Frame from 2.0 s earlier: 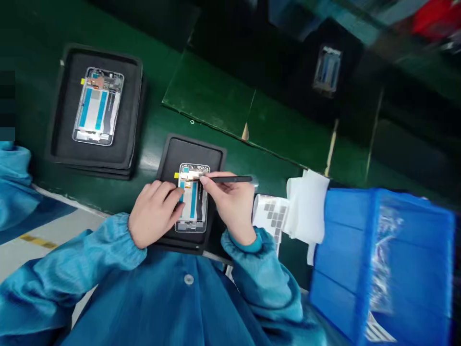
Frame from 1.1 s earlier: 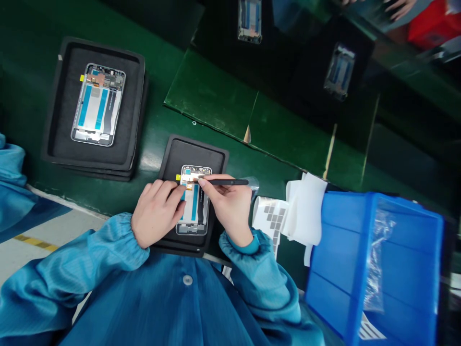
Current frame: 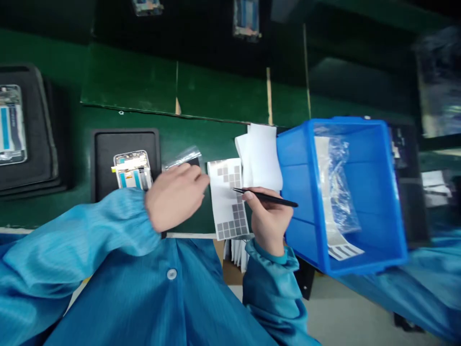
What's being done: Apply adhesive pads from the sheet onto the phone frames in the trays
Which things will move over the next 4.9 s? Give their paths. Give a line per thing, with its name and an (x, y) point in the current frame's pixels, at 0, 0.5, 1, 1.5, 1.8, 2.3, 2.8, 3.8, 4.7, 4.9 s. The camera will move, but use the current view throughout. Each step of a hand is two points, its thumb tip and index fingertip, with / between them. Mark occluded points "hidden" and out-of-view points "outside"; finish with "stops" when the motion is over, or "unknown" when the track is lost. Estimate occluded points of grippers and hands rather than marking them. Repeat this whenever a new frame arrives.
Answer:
black tweezers: (267, 197) (262, 193) (263, 195) (285, 204) (258, 206) (183, 183) (158, 174) (156, 170) (195, 182) (216, 187)
black tray with phone frame: (126, 173) (126, 173) (126, 173) (126, 173) (126, 173) (126, 173) (126, 173) (126, 173) (126, 173) (131, 182)
white sheet of grey adhesive pads: (228, 199) (225, 204) (227, 204) (228, 204) (219, 197) stops
small grey adhesive pad: hidden hidden hidden (243, 194) (210, 202) (146, 191) (132, 177) (131, 173) hidden hidden
left hand: (200, 190)/(202, 183) (217, 200)/(225, 177) (218, 200)/(226, 176) (220, 202)/(230, 174) (211, 204)/(207, 197) (143, 188)/(144, 192) (116, 187)/(119, 177) (121, 188)/(122, 177) (120, 190)/(123, 180) (105, 183)/(95, 164)
right hand: (245, 192)/(251, 189) (245, 190)/(246, 186) (246, 191)/(247, 187) (258, 195)/(264, 194) (227, 200)/(234, 197) (160, 188)/(165, 180) (136, 176)/(142, 174) (136, 172)/(141, 172) (173, 180)/(181, 175) (193, 183)/(201, 179)

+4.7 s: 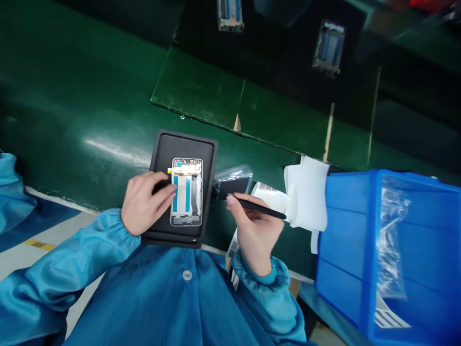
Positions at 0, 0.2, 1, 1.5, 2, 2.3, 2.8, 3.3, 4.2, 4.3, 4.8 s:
black tweezers: (254, 206) (274, 217) (311, 229) (312, 236) (311, 230) (294, 215) (204, 177) (205, 176) (202, 177) (211, 180) (314, 248)
black tray with phone frame: (181, 186) (179, 186) (107, 136) stops
white sheet of grey adhesive pads: (261, 207) (261, 207) (261, 207) (261, 207) (261, 207) (261, 207) (261, 207) (261, 207) (261, 207) (261, 207) (261, 225)
small clear film with black strips: (233, 183) (233, 183) (233, 184) (257, 207) (246, 202) (237, 183) stops
left hand: (169, 192)/(175, 182) (155, 181)/(150, 161) (227, 183)/(226, 176) (263, 207)/(248, 203) (247, 197)/(238, 195) (201, 202)/(196, 189) (173, 199)/(174, 191) (170, 190)/(171, 178) (171, 193)/(178, 175) (171, 193)/(179, 175) (258, 222)/(261, 216)
right hand: (229, 197)/(234, 193) (248, 205)/(254, 202) (285, 218)/(288, 214) (279, 221)/(289, 218) (276, 214)/(290, 214) (261, 203)/(265, 200) (186, 176)/(189, 175) (185, 174)/(188, 173) (186, 174)/(188, 172) (194, 175)/(196, 172) (291, 232)/(297, 231)

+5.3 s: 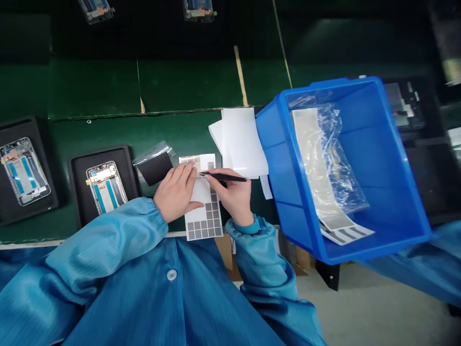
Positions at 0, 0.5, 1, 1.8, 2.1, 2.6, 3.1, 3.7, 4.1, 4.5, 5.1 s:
black tweezers: (224, 177) (224, 175) (224, 175) (162, 186) (130, 188) (118, 179) (118, 179) (121, 178) (127, 179) (146, 188) (149, 199)
black tray with phone frame: (105, 187) (105, 187) (105, 187) (105, 187) (105, 187) (105, 187) (105, 187) (105, 187) (105, 187) (103, 196) (67, 186)
white sheet of grey adhesive pads: (201, 197) (201, 197) (202, 198) (203, 181) stops
small grey adhesive pad: hidden hidden hidden (128, 194) (104, 197) (96, 187) (99, 184) hidden hidden hidden hidden
left hand: (201, 203)/(196, 169) (203, 203)/(196, 168) (203, 203)/(196, 168) (126, 190)/(129, 194) (100, 195)/(104, 198) (81, 198)/(87, 192) (93, 201)/(97, 193) (99, 199)/(101, 187) (103, 199)/(106, 183) (91, 206)/(86, 196) (19, 208)/(21, 200)
right hand: (207, 177)/(209, 172) (208, 174)/(210, 169) (208, 174)/(210, 171) (143, 191)/(146, 184) (116, 195)/(118, 187) (102, 183)/(110, 180) (103, 181)/(109, 179) (105, 182)/(111, 179) (111, 182)/(116, 177) (128, 191)/(136, 186) (126, 207)/(133, 201)

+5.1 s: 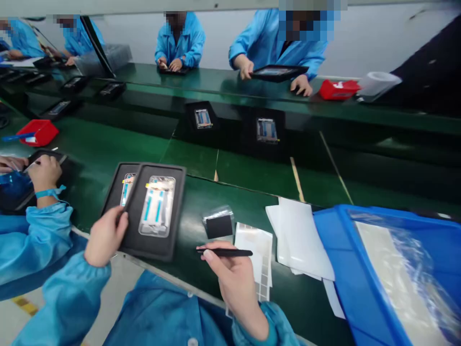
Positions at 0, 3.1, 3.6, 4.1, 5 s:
black tweezers: (225, 252) (266, 162) hidden hidden (231, 212)
black tray with phone frame: (153, 210) (126, 182) stops
black tray with phone frame: (202, 118) (224, 145) (223, 151) (182, 179) (177, 222)
stack of black trays with phone frames: (267, 131) hidden (238, 172) (186, 219) (200, 269)
left hand: (125, 213)/(123, 207) (181, 122)/(187, 129) unknown
right hand: (207, 250)/(207, 246) (259, 160)/(259, 169) (247, 131)/(256, 148) unknown

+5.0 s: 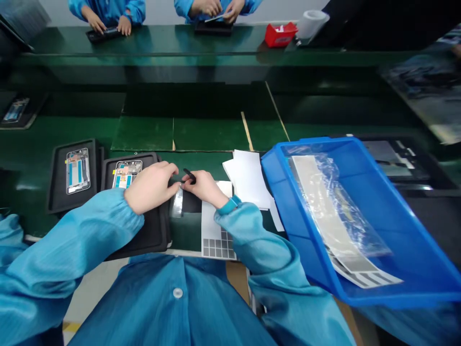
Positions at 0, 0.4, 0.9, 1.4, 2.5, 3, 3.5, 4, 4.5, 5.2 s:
black tweezers: (189, 175) (220, 180) (243, 194) (235, 198) (222, 188) (151, 175) (138, 170) (137, 170) (138, 169) (168, 172)
small clear film with black strips: (187, 201) (187, 197) (191, 193) (192, 197) (185, 190) stops
left hand: (180, 184)/(178, 176) (198, 186)/(196, 177) (200, 186)/(199, 183) (200, 190)/(202, 191) (147, 197)/(148, 184) (133, 226)/(132, 218) (118, 197)/(117, 186) (119, 198)/(118, 186) (118, 198)/(118, 185) (111, 190)/(115, 175)
right hand: (183, 186)/(184, 181) (199, 175)/(201, 178) (239, 187)/(230, 193) (216, 196)/(220, 191) (205, 186)/(212, 182) (135, 177)/(144, 176) (123, 173)/(130, 173) (123, 173)/(131, 173) (122, 174)/(131, 174) (157, 173)/(165, 168)

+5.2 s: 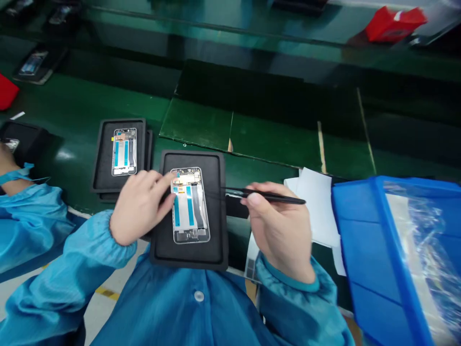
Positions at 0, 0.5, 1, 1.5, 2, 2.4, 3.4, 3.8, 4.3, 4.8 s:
black tweezers: (265, 196) (339, 271) (319, 282) (317, 280) (351, 299) (350, 291) (231, 205) (215, 187) stops
white sheet of grey adhesive pads: (254, 255) (297, 253) (276, 244) (279, 244) (289, 249) (247, 205) stops
small grey adhesive pad: hidden hidden hidden hidden (294, 266) (279, 268) (190, 203) (181, 191) stops
left hand: (172, 193)/(176, 175) (272, 233)/(267, 235) (271, 245)/(267, 237) (274, 246)/(269, 238) (281, 243)/(275, 241) (286, 263)/(271, 260) (169, 197)/(172, 196) stops
right hand: (249, 193)/(256, 188) (321, 261)/(325, 256) (296, 269)/(301, 267) (296, 269)/(300, 268) (315, 278)/(326, 279) (304, 273)/(322, 274) (206, 203)/(213, 200) (192, 186)/(199, 186) stops

